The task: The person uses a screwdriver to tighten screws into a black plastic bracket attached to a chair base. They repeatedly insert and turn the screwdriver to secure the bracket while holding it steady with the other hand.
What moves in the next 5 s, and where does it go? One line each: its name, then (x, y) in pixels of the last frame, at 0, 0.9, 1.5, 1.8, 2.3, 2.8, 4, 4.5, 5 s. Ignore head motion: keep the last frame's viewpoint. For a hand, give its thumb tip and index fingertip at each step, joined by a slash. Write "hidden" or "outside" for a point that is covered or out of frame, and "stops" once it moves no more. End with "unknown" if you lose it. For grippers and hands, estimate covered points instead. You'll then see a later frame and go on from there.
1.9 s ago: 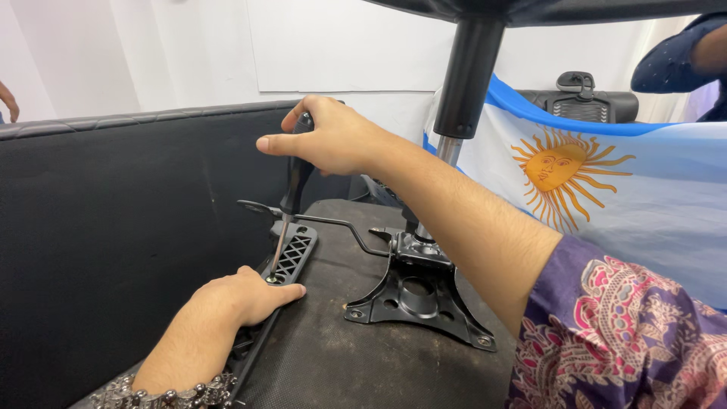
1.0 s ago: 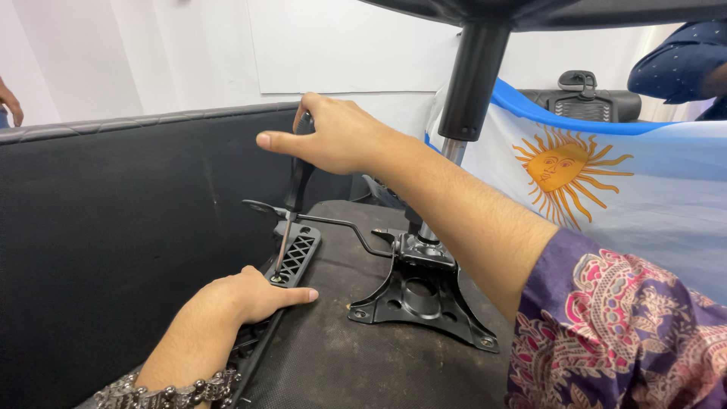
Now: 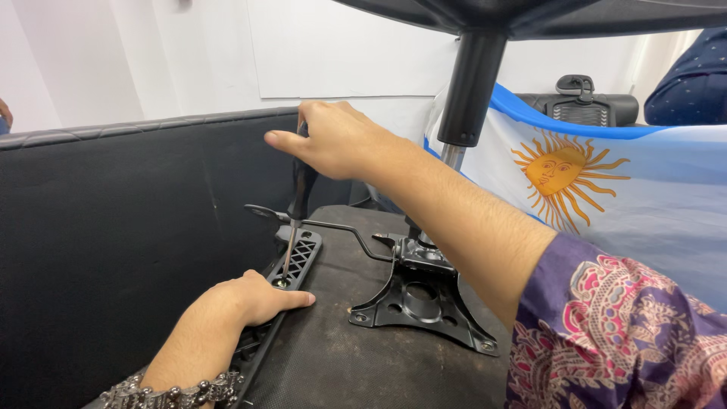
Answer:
right hand: (277, 149)/(306, 139) (280, 155)/(316, 128) (286, 157)/(304, 148) (265, 151)/(302, 122) (279, 158)/(311, 140) (284, 160)/(303, 144) (273, 177)/(279, 135) (276, 184)/(294, 142) (286, 180)/(313, 144)

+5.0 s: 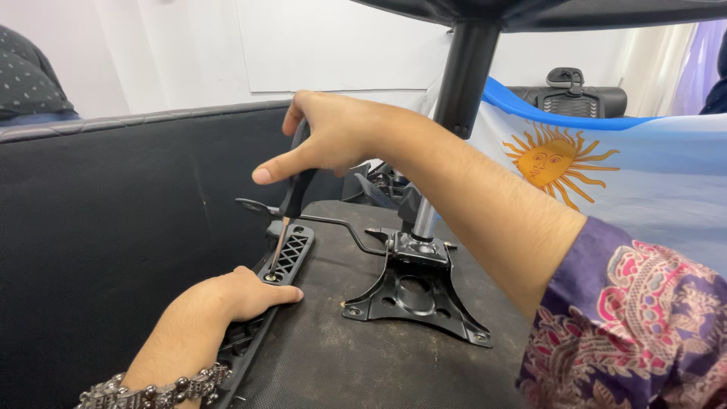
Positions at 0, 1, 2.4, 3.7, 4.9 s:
left hand: (299, 297)/(254, 298) (300, 297)/(252, 292) (299, 299)/(249, 293) (313, 295)/(281, 252) (283, 206)/(285, 180)
right hand: (278, 174)/(305, 138) (278, 154)/(312, 141) (281, 175)/(303, 141) (277, 141)/(318, 134) (285, 135)/(297, 102)

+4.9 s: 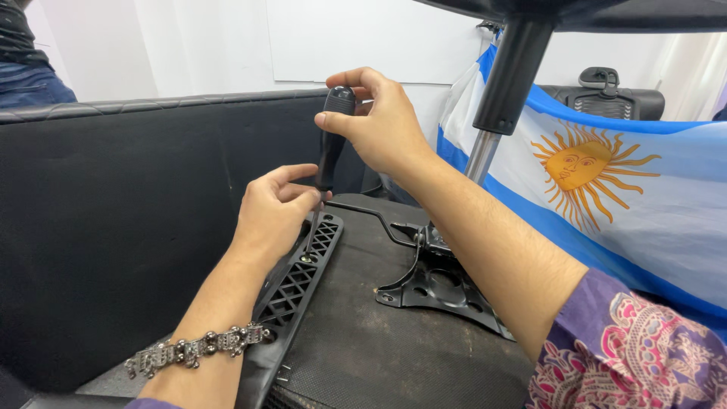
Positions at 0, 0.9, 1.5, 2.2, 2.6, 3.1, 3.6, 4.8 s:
black-handled screwdriver: (326, 174) (340, 178) (341, 179) (341, 178) (338, 177) (316, 141) (322, 144) (323, 167)
left hand: (316, 189)/(318, 164) (341, 201)/(324, 203) (343, 193)/(317, 194) (336, 215)/(328, 210) (334, 211)/(328, 207) (319, 176)/(315, 176) (323, 178)/(317, 180) (333, 202)/(320, 199)
right hand: (323, 119)/(335, 87) (330, 124)/(357, 112) (335, 122)/(360, 110) (343, 113)/(345, 90) (350, 111)/(360, 80) (323, 248)/(309, 245) (315, 260)/(309, 252) (327, 103)/(344, 92)

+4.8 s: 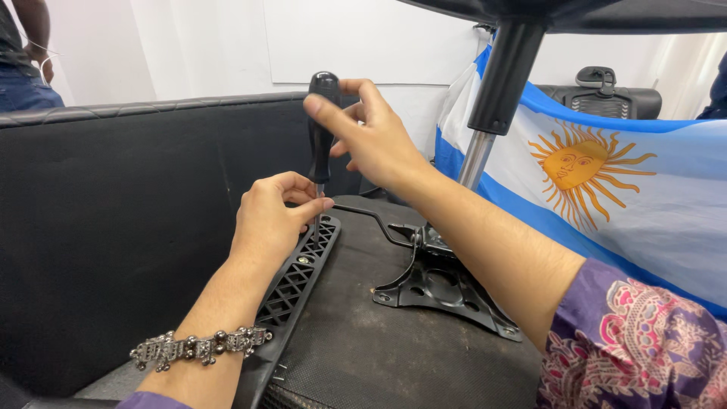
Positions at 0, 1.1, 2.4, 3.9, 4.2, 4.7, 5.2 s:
black-handled screwdriver: (320, 167) (333, 174) (296, 133) (301, 138) stops
left hand: (331, 201)/(318, 199) (332, 205)/(322, 201) (306, 167)/(296, 167) stops
right hand: (324, 103)/(341, 93) (340, 103)/(332, 98) (333, 169)/(327, 165) (311, 257)/(307, 252) (314, 247)/(311, 244) (312, 261)/(309, 256) (320, 240)/(317, 238)

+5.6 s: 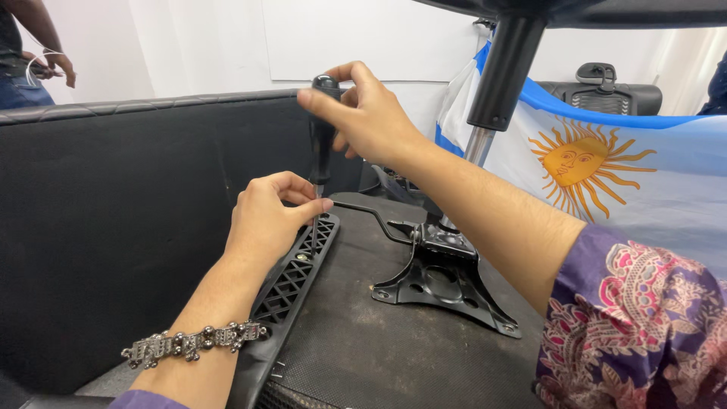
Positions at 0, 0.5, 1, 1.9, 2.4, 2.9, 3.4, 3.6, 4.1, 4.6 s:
left hand: (327, 204)/(314, 203) (325, 204)/(311, 201) (325, 205)/(310, 203) (327, 206)/(318, 205) (330, 213)/(319, 209) (330, 206)/(324, 206) (253, 152)/(276, 166) (261, 153)/(285, 173) (265, 154)/(289, 175) (274, 156)/(288, 171)
right hand: (307, 98)/(334, 85) (308, 107)/(332, 90) (310, 105)/(334, 90) (338, 115)/(330, 77) (324, 132)/(347, 85) (336, 109)/(330, 74) (312, 220)/(308, 212) (308, 260)/(304, 255) (309, 262)/(304, 256) (303, 259)/(302, 253)

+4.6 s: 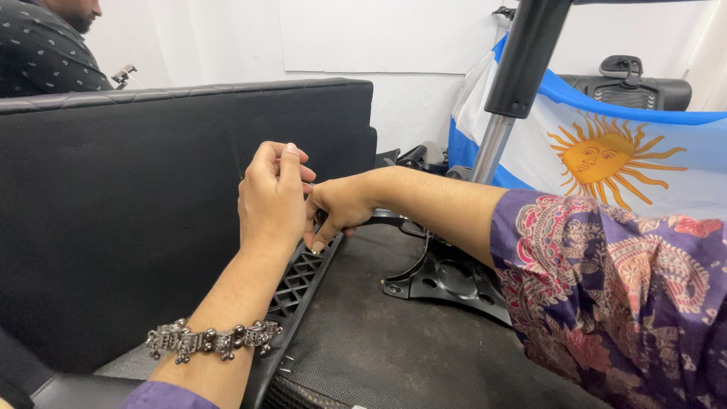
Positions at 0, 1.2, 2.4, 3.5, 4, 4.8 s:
black-handled screwdriver: hidden (458, 318) hidden hidden (687, 256) (355, 141)
left hand: (290, 148)/(304, 164) (472, 164)/(438, 145) (497, 184)/(488, 190) (494, 182)/(484, 187) (478, 189)/(468, 190) (274, 183)/(281, 176)
right hand: (317, 253)/(315, 247) (363, 305)/(365, 301) (677, 342)/(679, 337) outside (617, 166)/(594, 164) (359, 90)/(364, 75)

